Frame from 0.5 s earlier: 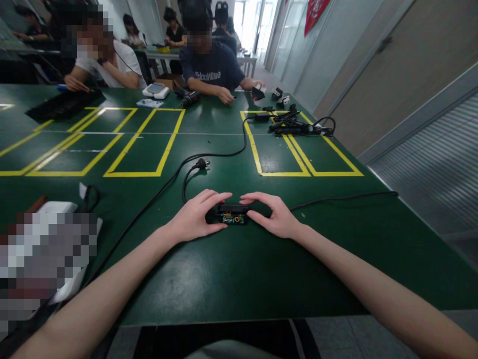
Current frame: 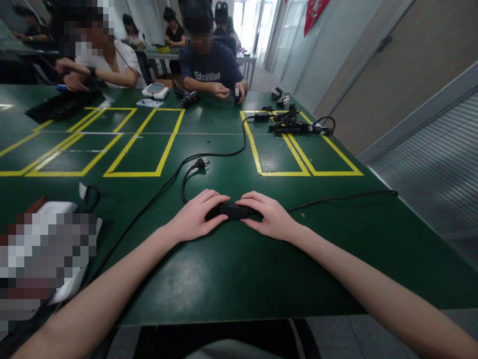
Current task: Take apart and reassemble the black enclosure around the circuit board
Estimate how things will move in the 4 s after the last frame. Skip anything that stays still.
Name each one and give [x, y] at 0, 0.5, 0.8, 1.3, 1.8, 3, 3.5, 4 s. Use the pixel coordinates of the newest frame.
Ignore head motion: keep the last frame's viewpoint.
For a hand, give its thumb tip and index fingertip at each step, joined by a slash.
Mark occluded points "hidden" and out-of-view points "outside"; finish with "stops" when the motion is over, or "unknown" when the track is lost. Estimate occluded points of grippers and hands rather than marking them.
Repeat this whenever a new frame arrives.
black enclosure top cover: [234, 209] [233, 212] [233, 214] [236, 219] [235, 225] [237, 223] [240, 213] hidden
black enclosure bottom shell: [234, 216] [233, 218] [233, 220] [236, 225] [236, 231] [238, 230] [240, 221] hidden
left hand: [223, 217]/[228, 204] [224, 220]/[224, 215] [229, 224]/[226, 215] [235, 232]/[232, 218] [237, 235]/[231, 222] [227, 229]/[227, 224] [226, 223]/[236, 201] [224, 217]/[236, 202]
right hand: [240, 222]/[232, 209] [239, 221]/[233, 213] [239, 224]/[234, 216] [237, 231]/[236, 222] [240, 234]/[235, 224] [237, 237]/[233, 225] [241, 226]/[240, 214] unknown

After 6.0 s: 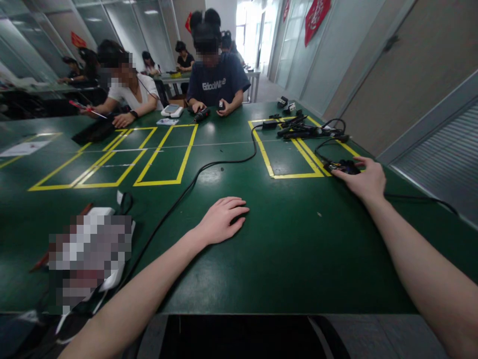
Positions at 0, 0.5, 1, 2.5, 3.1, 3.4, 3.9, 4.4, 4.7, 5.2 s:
black enclosure top cover: [347, 165] [341, 167] [270, 201] [253, 203] [251, 201] stops
black enclosure bottom shell: [344, 174] [337, 174] [269, 216] [255, 227] stops
circuit board with attached power cord: [345, 169] [338, 169] [268, 208] [256, 219] [253, 216] [251, 215] [251, 215] [249, 212] [249, 210] [254, 221]
left hand: [241, 221]/[247, 215] [241, 220]/[246, 216] [247, 224]/[252, 207] [249, 235]/[255, 206] [247, 228]/[253, 202] [247, 223]/[250, 202] [237, 214]/[247, 207] [237, 213]/[240, 209] [236, 211]/[238, 206] [233, 223]/[238, 223]
right hand: [330, 173]/[346, 163] [328, 172]/[334, 170] [265, 216]/[257, 205] [264, 220]/[261, 218] [259, 216]/[258, 219] [259, 217]/[258, 218] [259, 221]/[258, 218] [256, 217]/[251, 211] [263, 213]/[261, 211] [268, 216]/[266, 218]

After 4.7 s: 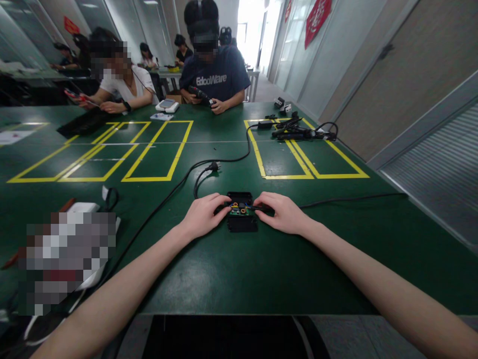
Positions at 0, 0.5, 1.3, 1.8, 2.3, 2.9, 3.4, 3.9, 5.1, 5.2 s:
black enclosure bottom shell: [242, 224] [242, 224] [241, 219] [240, 219] [241, 217] [240, 215] [240, 216] stops
circuit board with attached power cord: [240, 209] [244, 220] [241, 214] [240, 214] [241, 212] [240, 210] [241, 211] stops
left hand: [227, 210]/[228, 206] [223, 223]/[227, 223] [222, 216]/[227, 216] [223, 216]/[229, 218] [224, 215]/[228, 216] [229, 218]/[230, 213] [230, 219]/[234, 202] [231, 219]/[234, 211] stops
right hand: [254, 213]/[251, 211] [257, 216]/[255, 218] [252, 219]/[248, 214] [252, 222]/[248, 217] [252, 215]/[244, 206] [250, 215]/[238, 205] [252, 216]/[240, 209] [253, 206]/[243, 196] [249, 204]/[246, 197] [249, 204]/[246, 197]

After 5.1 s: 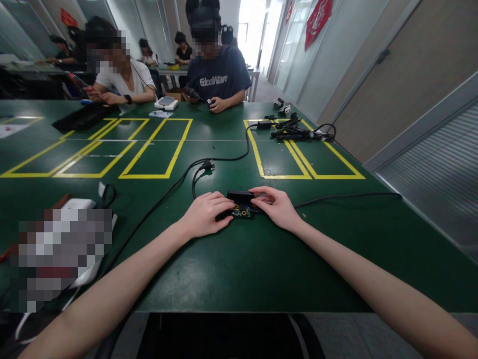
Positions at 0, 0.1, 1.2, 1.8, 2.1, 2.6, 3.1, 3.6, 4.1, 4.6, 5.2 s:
black enclosure top cover: [240, 197] [240, 198] [240, 200] [239, 206] [240, 206] [243, 208] [244, 215] [240, 212] [242, 209] [241, 209] [283, 173]
black enclosure bottom shell: [241, 216] [241, 217] [240, 217] [240, 215] [240, 213] [243, 214] [244, 221] [241, 218] [242, 216] [241, 215] [282, 179]
left hand: [230, 218]/[233, 210] [230, 218]/[233, 211] [228, 218]/[234, 191] [228, 216]/[232, 207] [230, 214]/[235, 204] [235, 216]/[233, 209] [239, 223]/[241, 214] [241, 222]/[243, 208] [239, 220]/[240, 206] [240, 222]/[230, 213] [230, 211]/[240, 197]
right hand: [248, 203]/[245, 196] [248, 203]/[245, 196] [252, 206]/[246, 200] [250, 210]/[248, 211] [248, 218]/[245, 209] [248, 216]/[245, 211] [246, 221]/[244, 219] [247, 219]/[243, 220] [245, 221]/[242, 209] [246, 220]/[240, 209] [279, 187]/[276, 169]

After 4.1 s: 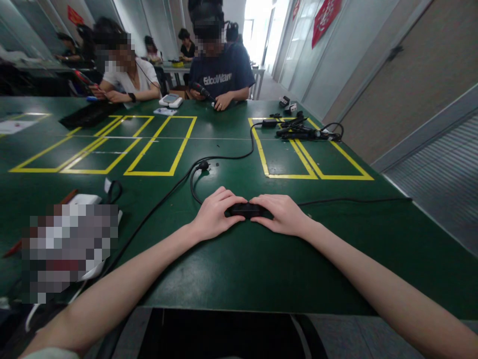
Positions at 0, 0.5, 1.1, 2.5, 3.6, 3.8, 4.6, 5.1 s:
black enclosure top cover: [246, 207] [245, 208] [288, 172] [355, 169] [350, 171] [351, 170] [357, 172] [320, 171]
black enclosure bottom shell: [246, 214] [245, 214] [287, 178] [354, 174] [346, 181] [346, 180] [345, 177] [315, 180]
circuit board with attached power cord: hidden hidden hidden hidden [345, 177] [345, 176] [358, 174] [321, 176]
left hand: [242, 219]/[244, 205] [244, 221]/[234, 212] [234, 210]/[244, 196] [236, 215]/[239, 214] [235, 216]/[239, 216] stops
right hand: [249, 220]/[246, 208] [250, 219]/[243, 208] [284, 186]/[281, 168] [338, 177]/[350, 174] [356, 177]/[354, 176] [354, 179]/[356, 175] [345, 175]/[352, 172] [308, 183]/[312, 175]

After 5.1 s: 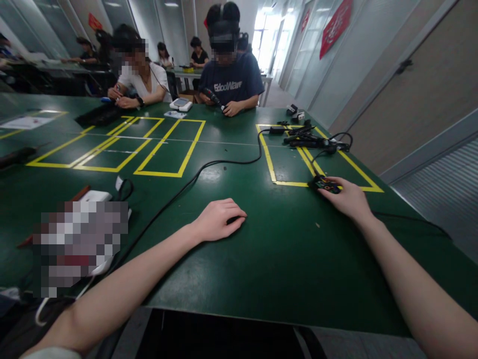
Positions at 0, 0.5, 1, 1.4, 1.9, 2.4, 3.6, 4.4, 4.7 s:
black enclosure top cover: [329, 181] [257, 214] [252, 205] [251, 206] [249, 202] stops
black enclosure bottom shell: [323, 188] [257, 249] [256, 247] [256, 247] [257, 248] [253, 241] [253, 241] [252, 238] [250, 225]
circuit board with attached power cord: [328, 184] [261, 230] [263, 226] [259, 227] [257, 224] [254, 215] [252, 236] [252, 234] [250, 220]
left hand: [241, 221]/[244, 222] [251, 242]/[252, 222] [250, 247]/[253, 209] [247, 232]/[250, 210] [241, 223]/[236, 222] [233, 213]/[216, 220] [231, 226]/[206, 229] [232, 225]/[206, 222] [228, 215]/[205, 217]
right hand: [315, 192]/[319, 183] [258, 239]/[245, 227] [260, 234]/[250, 217] [259, 222]/[252, 203] [257, 260]/[256, 245] [270, 221]/[265, 216] [275, 227]/[299, 233] [273, 226]/[296, 234] [271, 220]/[279, 226]

